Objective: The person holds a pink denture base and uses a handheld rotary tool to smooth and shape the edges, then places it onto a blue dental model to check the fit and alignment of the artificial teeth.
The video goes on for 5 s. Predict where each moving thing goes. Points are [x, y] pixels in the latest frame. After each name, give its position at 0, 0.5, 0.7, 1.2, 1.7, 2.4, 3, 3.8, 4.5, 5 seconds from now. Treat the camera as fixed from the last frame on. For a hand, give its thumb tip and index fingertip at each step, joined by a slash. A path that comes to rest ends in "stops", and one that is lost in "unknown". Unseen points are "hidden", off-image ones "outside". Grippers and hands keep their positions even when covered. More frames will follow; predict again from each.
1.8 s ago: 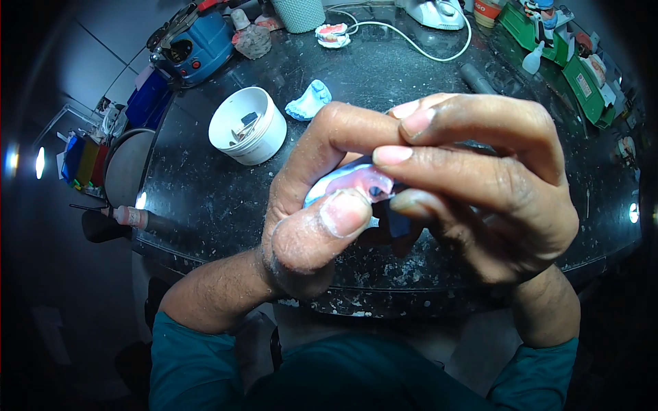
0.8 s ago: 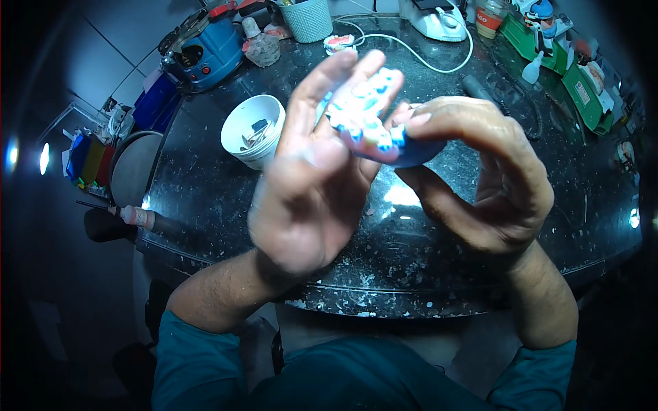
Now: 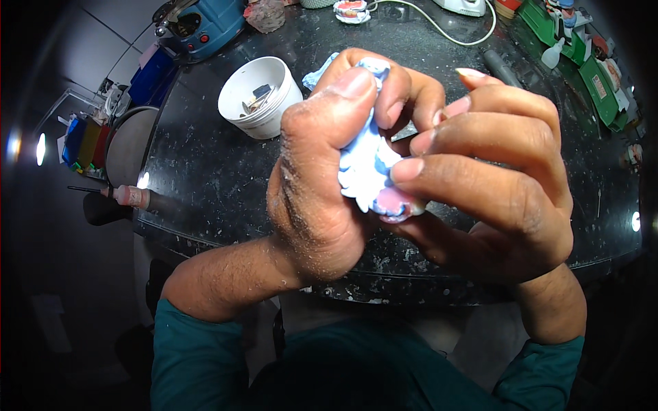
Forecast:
blue dental arch model: [367, 164] [371, 178] [360, 194] [372, 194] [384, 131] [361, 147] [374, 143] [375, 114] [401, 148] [408, 134]
pink partial denture: [394, 201] [396, 218] [385, 237] [398, 234] [462, 126] [383, 180] [387, 167] [395, 145] [382, 142] [391, 127]
left hand: [326, 65]/[385, 116] [334, 71]/[391, 121] [333, 71]/[395, 126] [346, 74]/[397, 118] [350, 58]/[387, 96] [342, 97]/[387, 111] [349, 75]/[389, 114] [333, 62]/[414, 89] [361, 71]/[438, 144] [391, 95]/[433, 137]
right hand: [392, 209]/[405, 171] [397, 214]/[407, 193] [394, 234]/[402, 216] [397, 228]/[405, 211] [441, 172]/[466, 118] [400, 207]/[392, 170] [396, 193]/[394, 159] [415, 167]/[414, 130] [414, 157]/[409, 115] [411, 133]/[416, 94]

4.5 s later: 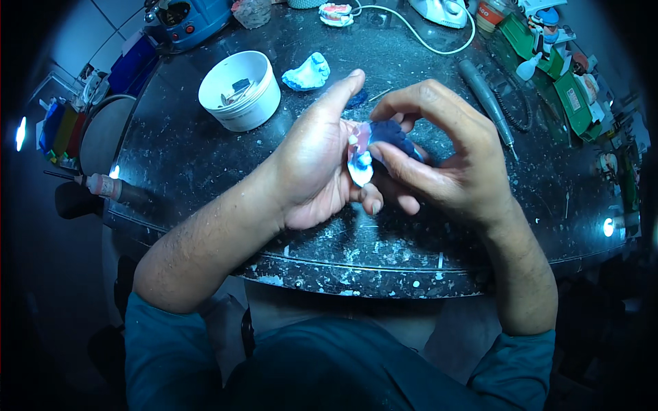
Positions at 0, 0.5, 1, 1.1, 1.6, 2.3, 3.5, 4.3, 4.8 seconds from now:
blue dental arch model: [376, 144] [384, 132] [377, 133] [381, 134] [372, 133] [374, 136] [383, 130] [375, 123] [379, 129]
pink partial denture: [359, 138] [368, 123] [382, 112] [385, 119] [377, 116] [383, 118] [389, 128] [380, 118] [389, 127]
left hand: [344, 71]/[411, 142] [370, 94]/[407, 135] [346, 89]/[397, 132] [347, 90]/[397, 132] [348, 78]/[389, 133] [351, 91]/[392, 102] [381, 121]/[420, 122] [386, 127]/[417, 121] [392, 142]/[419, 120]
right hand: [388, 152]/[386, 113] [387, 129]/[395, 94] [400, 132]/[399, 98] [403, 132]/[398, 93] [409, 133]/[400, 99] [404, 141]/[400, 110] [409, 152]/[424, 106] [419, 153]/[416, 112] [424, 156]/[418, 114]

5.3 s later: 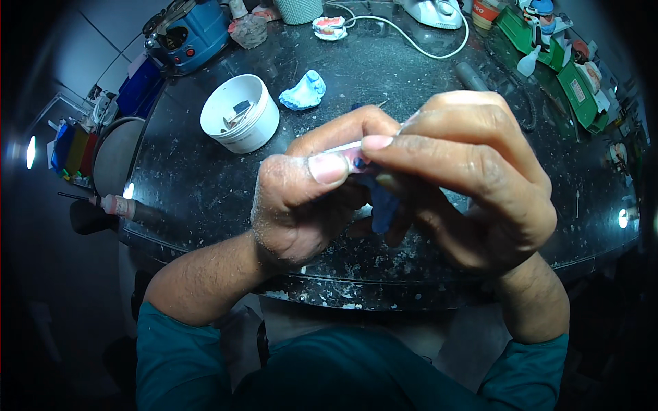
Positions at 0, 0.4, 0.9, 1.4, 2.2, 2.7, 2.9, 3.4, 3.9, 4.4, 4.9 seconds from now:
blue dental arch model: [368, 175] [342, 196] [351, 190] [354, 191] [354, 180] [374, 183] [331, 153] [335, 158] [325, 159] [355, 164] [344, 174]
pink partial denture: [355, 157] [351, 180] [367, 190] [375, 184] [380, 148] [399, 153] hidden hidden hidden [378, 143] [364, 164]
left hand: [320, 138]/[404, 141] [328, 134]/[392, 174] [340, 117]/[390, 156] [331, 112]/[382, 150] [322, 106]/[380, 138] [358, 109]/[390, 162] [370, 130]/[389, 160] [381, 142]/[393, 160] [383, 146]/[389, 162] [334, 153]/[371, 116] [305, 109]/[398, 164]
right hand: [390, 179]/[378, 144] [359, 235]/[388, 182] [349, 253]/[389, 198] [355, 238]/[393, 190] [380, 189]/[409, 143] [416, 168]/[415, 124] [430, 158]/[416, 123] [413, 168]/[407, 138] [412, 161]/[416, 88] [384, 171]/[386, 120] [378, 206]/[395, 132]

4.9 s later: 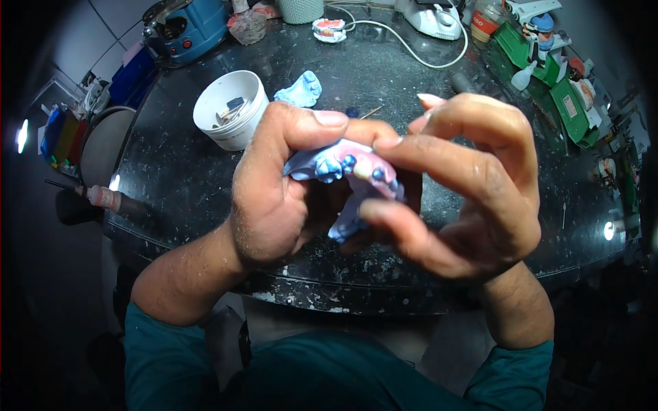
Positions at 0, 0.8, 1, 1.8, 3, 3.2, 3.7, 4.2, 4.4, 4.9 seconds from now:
blue dental arch model: [347, 177] [340, 193] [340, 188] [386, 105] [381, 124] [376, 126] [375, 132] [368, 135] [391, 121] [409, 127]
pink partial denture: [369, 167] [374, 200] [375, 193] [385, 93] [375, 117] [374, 112] [384, 108] [374, 109] [392, 96] [392, 122]
left hand: [315, 109]/[400, 170] [303, 93]/[369, 169] [297, 86]/[366, 144] [334, 111]/[332, 41] [347, 141]/[352, 81] [355, 145]/[360, 84] [371, 136]/[365, 96] [373, 133]/[375, 66] [344, 95]/[394, 74] [376, 120]/[403, 87]
right hand: [379, 210]/[403, 139] [345, 258]/[385, 168] [356, 246]/[392, 148] [413, 147]/[398, 92] [404, 167]/[396, 102] [406, 169]/[392, 117] [421, 131]/[379, 122] [423, 130]/[374, 116] [430, 117]/[385, 107] [444, 133]/[400, 100]

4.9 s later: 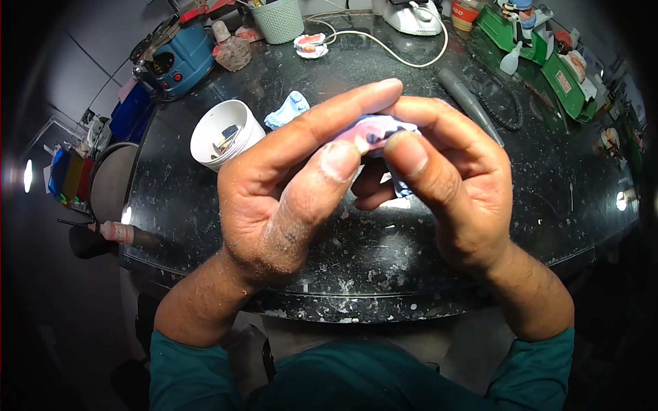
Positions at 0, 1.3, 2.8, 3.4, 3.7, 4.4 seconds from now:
blue dental arch model: [380, 139] [371, 143] [373, 112] [381, 123] [381, 130] [368, 129]
pink partial denture: [363, 137] [353, 128] [351, 111] [364, 122] [362, 132] [358, 119]
left hand: [340, 141]/[375, 97] [326, 143]/[358, 84] [326, 129]/[340, 81] [327, 141]/[349, 93] [325, 152]/[344, 109] [337, 147]/[348, 104]
right hand: [412, 141]/[371, 112] [402, 172]/[360, 111] [381, 146]/[377, 90] [384, 159]/[381, 93] [388, 170]/[381, 98] [379, 160]/[369, 103]

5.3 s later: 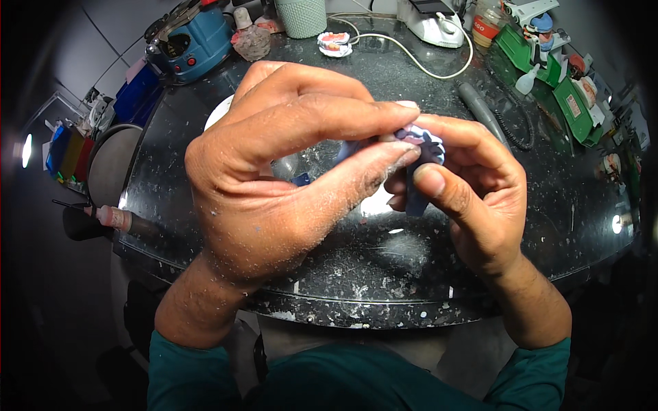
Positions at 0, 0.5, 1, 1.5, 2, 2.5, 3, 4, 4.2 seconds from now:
blue dental arch model: [416, 146] [421, 157] [440, 156] [438, 160] [444, 155] [433, 149] [412, 145] [408, 156] [406, 158]
pink partial denture: [405, 137] [410, 155] [422, 154] [426, 163] [431, 156] [422, 156] [416, 138] [400, 154] [397, 156]
left hand: [369, 159]/[394, 116] [368, 173]/[392, 137] [375, 174]/[415, 124] [366, 175]/[408, 136] [370, 175]/[409, 129] [376, 175]/[401, 138] [388, 171]/[412, 122] [412, 175]/[407, 107] [404, 183]/[409, 113]
right hand: [425, 178]/[408, 120] [434, 180]/[416, 117] [440, 222]/[433, 122] [436, 216]/[428, 115] [442, 211]/[431, 113] [433, 195]/[420, 112] [463, 154]/[418, 108] [449, 197]/[426, 123] [443, 194]/[423, 129]

